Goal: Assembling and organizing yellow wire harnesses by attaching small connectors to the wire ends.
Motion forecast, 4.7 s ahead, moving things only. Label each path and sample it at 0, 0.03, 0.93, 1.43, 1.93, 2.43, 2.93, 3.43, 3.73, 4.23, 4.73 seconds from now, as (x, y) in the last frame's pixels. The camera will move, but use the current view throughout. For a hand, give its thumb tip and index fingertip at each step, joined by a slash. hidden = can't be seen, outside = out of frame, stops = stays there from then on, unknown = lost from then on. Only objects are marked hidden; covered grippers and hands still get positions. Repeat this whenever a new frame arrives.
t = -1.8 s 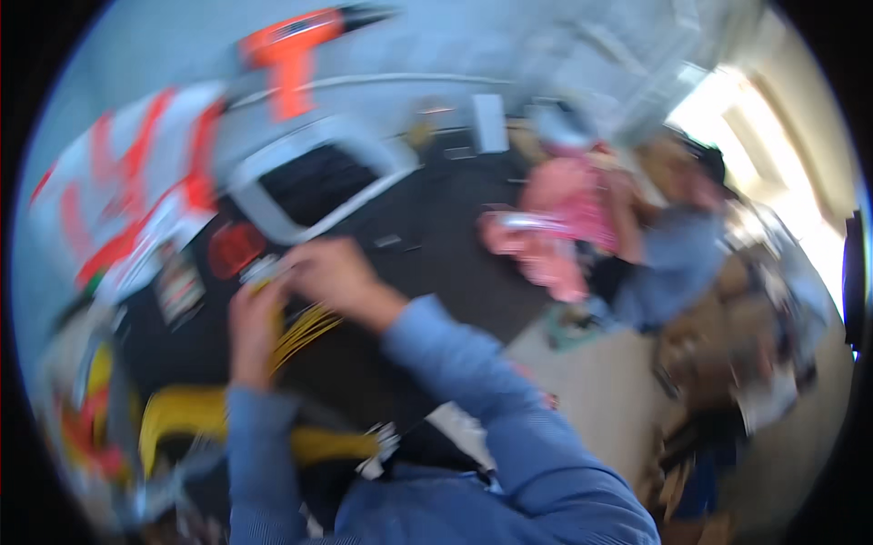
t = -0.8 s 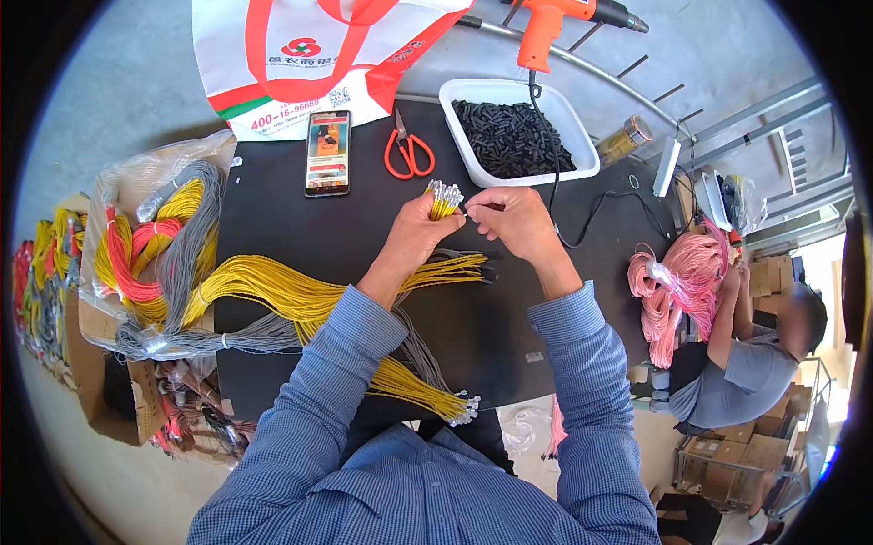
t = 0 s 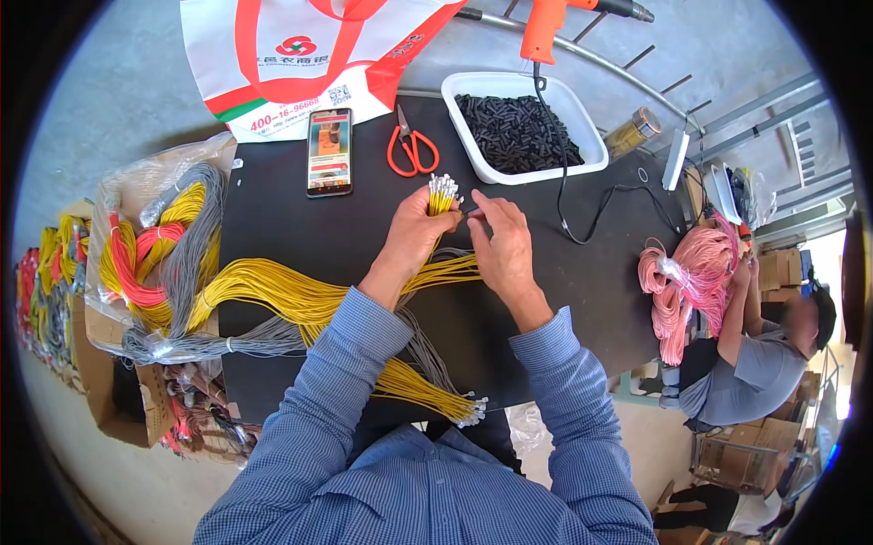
left hand: (462, 216)/(456, 204) (463, 216)/(457, 204) (462, 218)/(456, 208) (463, 217)/(456, 209) (462, 217)/(456, 209) (457, 206)/(463, 200) (450, 208)/(467, 201) (467, 216)/(467, 206) (453, 210)/(455, 205) (438, 199)/(440, 196) (458, 202)/(457, 206)
right hand: (478, 221)/(480, 192) (479, 221)/(482, 192) (473, 210)/(471, 207) (472, 210)/(471, 208) (470, 210)/(471, 204) (485, 240)/(482, 236) (471, 196)/(473, 192) (474, 203)/(473, 205) (492, 159)/(496, 156) (487, 155)/(486, 152) (491, 194)/(487, 187)

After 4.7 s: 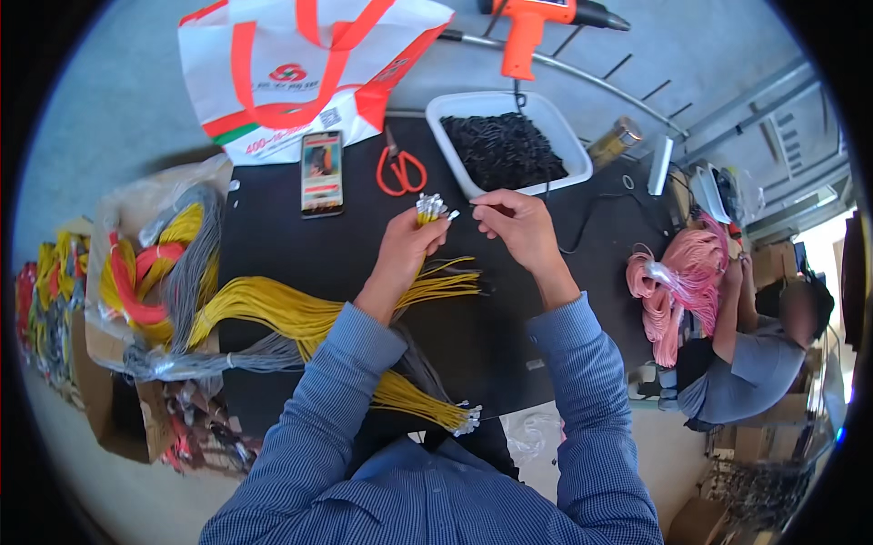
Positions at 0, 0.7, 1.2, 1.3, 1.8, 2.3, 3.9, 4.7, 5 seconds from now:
small black connector sleeve: (471, 203) (462, 215) (456, 219) (453, 219) (457, 221) (445, 216) (446, 217) hidden hidden
right hand: (477, 210)/(473, 203) (470, 214)/(465, 209) (465, 223)/(460, 218) (466, 224)/(460, 215) (465, 228)/(462, 201) (454, 222)/(455, 215) (456, 224)/(453, 218) (498, 185)/(499, 181) (483, 184)/(481, 179)

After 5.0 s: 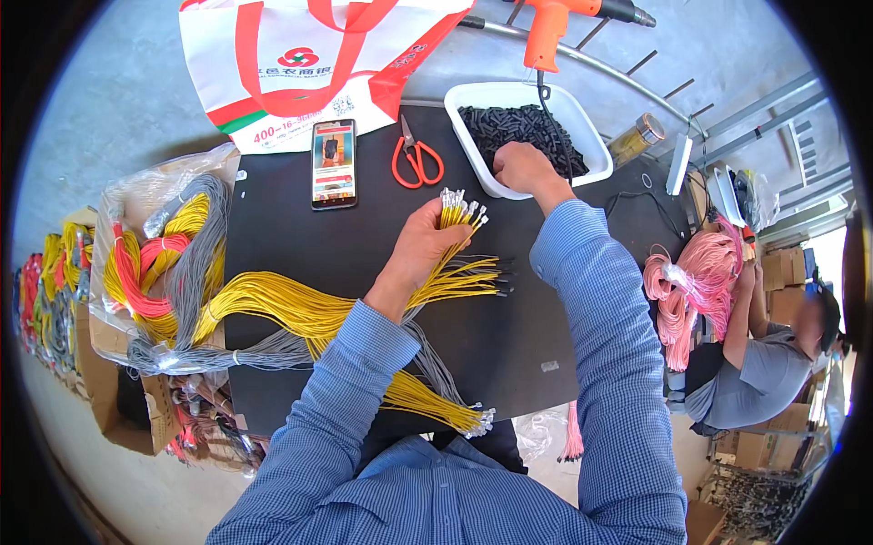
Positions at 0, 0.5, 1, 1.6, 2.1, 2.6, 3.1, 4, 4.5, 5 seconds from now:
small black connector sleeve: hidden hidden (488, 209) (485, 210) (481, 212) (481, 214) (474, 216) (473, 215) (463, 212) (463, 211)
right hand: (501, 178)/(499, 172) (507, 162)/(505, 159) (493, 208)/(494, 205) (491, 213)/(488, 206) (488, 215)/(488, 210) (486, 210)/(485, 209) (485, 215)/(483, 207) (486, 222)/(493, 198) (473, 216)/(472, 213) (470, 217)/(471, 213)

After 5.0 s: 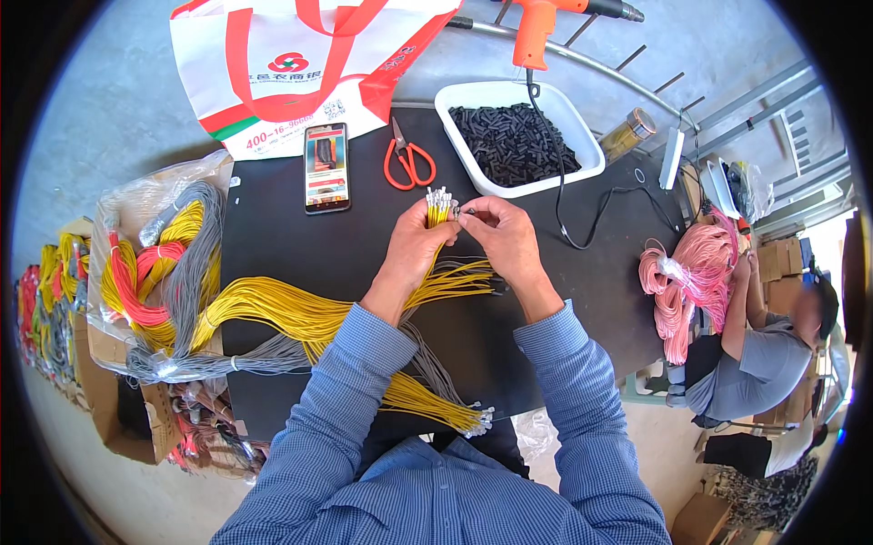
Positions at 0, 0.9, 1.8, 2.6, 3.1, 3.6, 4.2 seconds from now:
right hand: (464, 217)/(464, 213) (510, 164)/(510, 161) (509, 177)/(510, 174) (500, 181)/(500, 177) (521, 165)/(517, 165) (484, 212)/(482, 201) (479, 207)/(476, 204)

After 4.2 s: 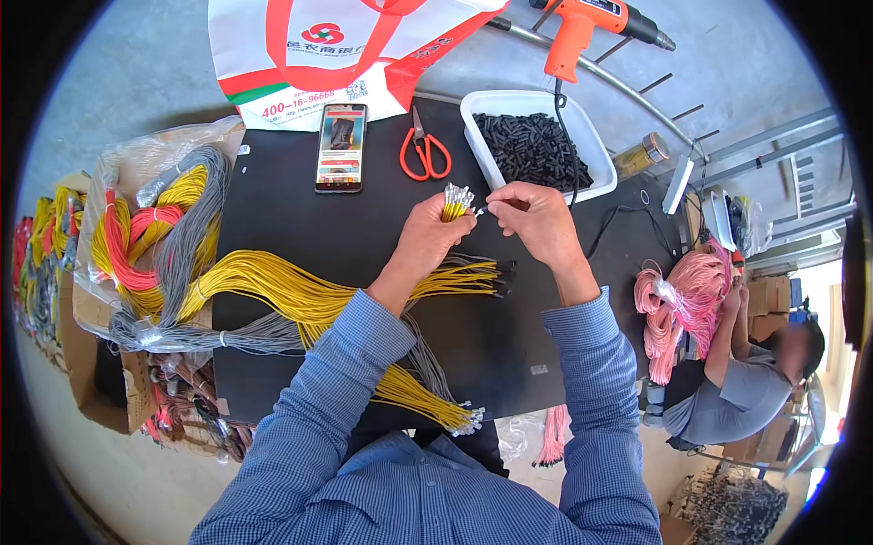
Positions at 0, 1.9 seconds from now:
right hand: (492, 207)/(489, 203) (499, 240)/(500, 235)

